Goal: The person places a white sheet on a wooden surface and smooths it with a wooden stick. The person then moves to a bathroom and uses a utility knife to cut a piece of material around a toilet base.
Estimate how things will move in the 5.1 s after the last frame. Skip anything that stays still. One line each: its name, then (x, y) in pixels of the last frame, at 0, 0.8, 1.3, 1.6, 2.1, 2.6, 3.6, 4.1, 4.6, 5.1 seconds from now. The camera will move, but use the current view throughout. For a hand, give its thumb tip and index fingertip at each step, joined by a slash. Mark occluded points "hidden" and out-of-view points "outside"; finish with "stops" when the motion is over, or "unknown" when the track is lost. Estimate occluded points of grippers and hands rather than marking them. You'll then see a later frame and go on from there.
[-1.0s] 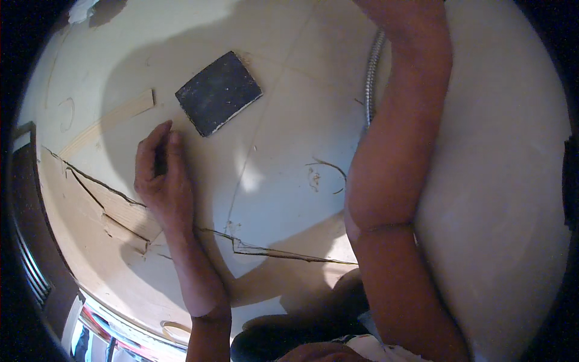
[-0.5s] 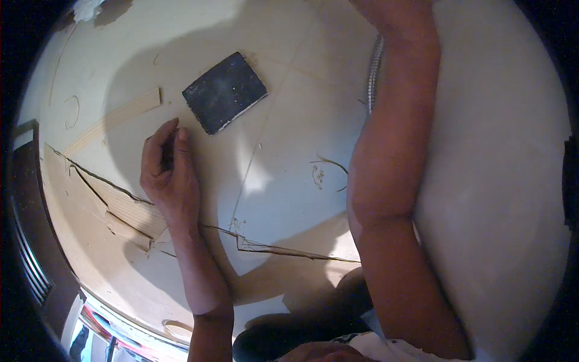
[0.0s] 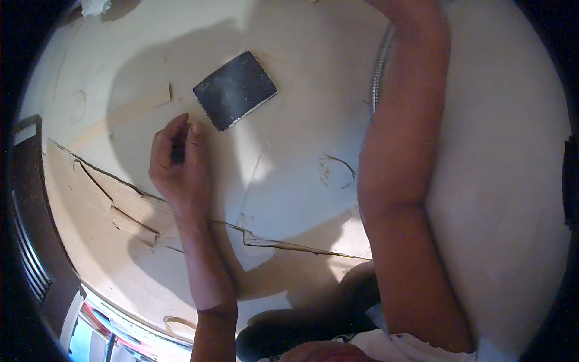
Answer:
yellow and black utility knife: hidden hidden hidden hidden (392, 33) (286, 10) (283, 11) outside outside outside
left hand: (194, 127)/(185, 117) (189, 130)/(182, 120) (188, 129)/(183, 120) (189, 130)/(185, 120) (185, 129)/(181, 120) (187, 129)/(181, 121) (191, 128)/(186, 118) (206, 124)/(198, 114) (215, 112)/(209, 105) (181, 122)/(176, 114)

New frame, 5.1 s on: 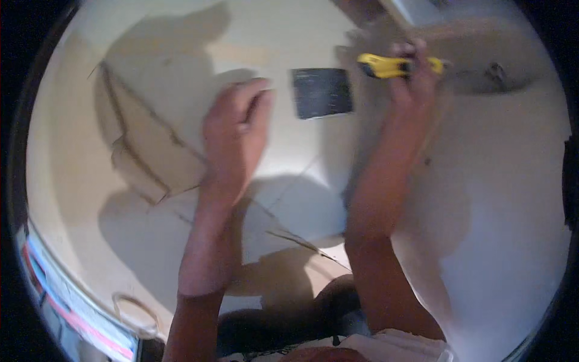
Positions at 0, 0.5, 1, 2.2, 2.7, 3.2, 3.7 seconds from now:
yellow and black utility knife: (401, 66) (369, 79) (246, 8) (260, 17) (266, 21) (256, 39) (307, 292)
left hand: (264, 95)/(261, 86) (178, 88)/(172, 79) (120, 111)/(115, 111) (129, 179)/(110, 166) (133, 181)/(113, 167) (141, 172)/(121, 158) (49, 99)/(59, 91)
right hand: (420, 42)/(413, 45) (371, 62)/(370, 61) (238, 26)/(235, 0) (243, 29)/(250, 7) (250, 36)/(257, 14) (255, 49)/(260, 28) (310, 281)/(302, 275)

